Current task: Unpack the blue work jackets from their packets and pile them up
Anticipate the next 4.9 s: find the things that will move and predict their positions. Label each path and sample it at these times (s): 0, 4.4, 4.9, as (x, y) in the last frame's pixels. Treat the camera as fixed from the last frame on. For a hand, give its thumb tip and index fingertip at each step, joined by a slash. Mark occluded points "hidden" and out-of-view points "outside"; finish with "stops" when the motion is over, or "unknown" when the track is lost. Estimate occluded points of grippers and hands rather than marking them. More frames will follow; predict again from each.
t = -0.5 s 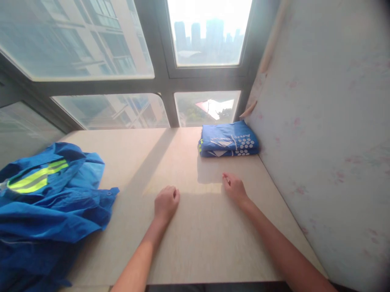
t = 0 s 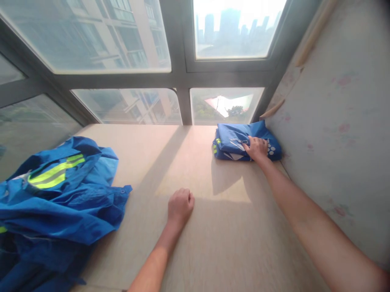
blue work jacket with reflective stripes: (245, 140) (206, 187) (203, 198)
left hand: (190, 193)/(189, 199) (178, 208)/(167, 194) unknown
right hand: (245, 143)/(249, 137) (243, 215)/(242, 204) unknown

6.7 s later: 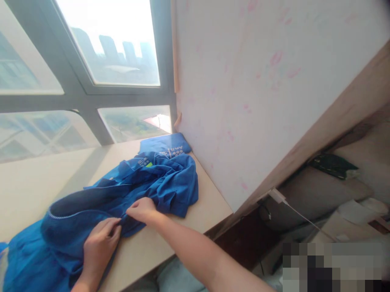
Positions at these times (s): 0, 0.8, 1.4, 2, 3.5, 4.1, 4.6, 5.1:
blue work jacket with reflective stripes: (116, 204) (125, 210) (126, 220) (138, 221) (108, 218) outside outside outside
left hand: (119, 226)/(120, 223) (124, 244)/(130, 242) (111, 216)/(114, 215) (128, 211)/(135, 208) (105, 237)/(84, 228) unknown
right hand: (127, 214)/(126, 215) (138, 202)/(134, 208) (135, 177)/(130, 174) (142, 171)/(141, 175) (99, 221)/(98, 218) (154, 204)/(145, 209) (155, 203)/(146, 207) (156, 191)/(150, 189)

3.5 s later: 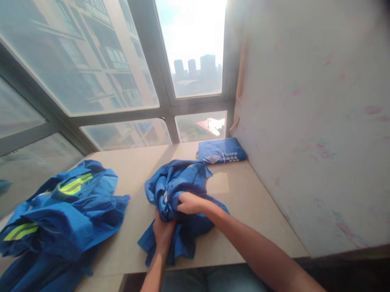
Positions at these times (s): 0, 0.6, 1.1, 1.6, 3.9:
blue work jacket with reflective stripes: (178, 199) (130, 200) (82, 200) (71, 202) (71, 202)
blue work jacket with reflective stripes: (221, 151) (221, 151) (221, 151) (221, 151) (199, 190)
right hand: (174, 199)/(173, 196) (210, 200)/(202, 201) (210, 199)/(203, 200) (212, 188)/(206, 185) (202, 140)/(201, 144)

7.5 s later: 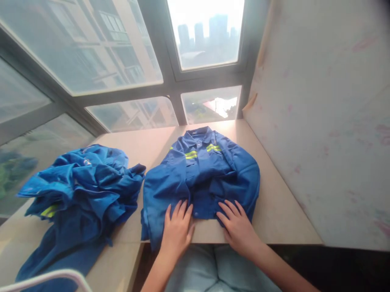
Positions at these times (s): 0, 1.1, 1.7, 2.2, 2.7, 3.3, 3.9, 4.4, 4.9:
blue work jacket with reflective stripes: (201, 178) (200, 171) (205, 180) (206, 184) (206, 191) (208, 190) (206, 185) stops
left hand: (190, 221)/(194, 205) (202, 211)/(206, 204) (200, 229)/(210, 223) (200, 192)/(201, 179) (197, 197)/(193, 183) (201, 186)/(200, 175) (196, 147)/(196, 143) (197, 141)/(197, 141) (196, 143)/(197, 143)
right hand: (225, 227)/(215, 214) (215, 193)/(212, 193) (229, 217)/(231, 220) (208, 183)/(208, 182) (210, 166)/(207, 162) (206, 154)/(200, 148) (199, 145)/(198, 140) stops

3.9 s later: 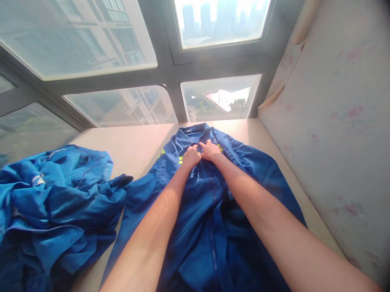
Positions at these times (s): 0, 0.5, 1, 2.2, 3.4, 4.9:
blue work jacket with reflective stripes: (207, 203) (207, 200) (207, 201) (209, 230) (200, 229) (209, 221)
left hand: (198, 154)/(197, 147) (198, 146)/(199, 145) (198, 148)/(199, 148) (198, 258)/(204, 263) outside (204, 286)/(213, 276)
right hand: (201, 152)/(200, 145) (203, 151)/(199, 144) (202, 151)/(197, 146) (206, 164)/(205, 159) (221, 176)/(220, 165) (217, 288)/(215, 282)

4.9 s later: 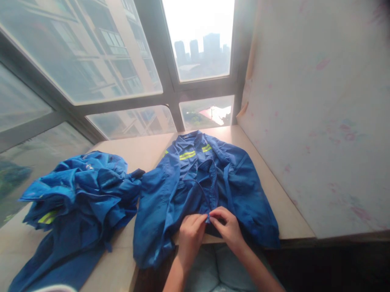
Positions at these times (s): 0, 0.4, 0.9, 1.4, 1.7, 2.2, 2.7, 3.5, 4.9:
left hand: (203, 222)/(209, 217) (204, 223)/(209, 216) (205, 224)/(209, 221) (204, 222)/(206, 219) (206, 223)/(207, 221) (206, 221)/(206, 219) (205, 217)/(205, 219) (206, 215)/(207, 221) (113, 202)/(115, 200)
right hand: (211, 218)/(210, 217) (211, 221)/(210, 220) (213, 220)/(211, 228) (211, 221)/(207, 213) (212, 222)/(208, 218) (214, 222)/(208, 218) (212, 223)/(207, 220) (211, 222)/(204, 218) (267, 175)/(266, 175)

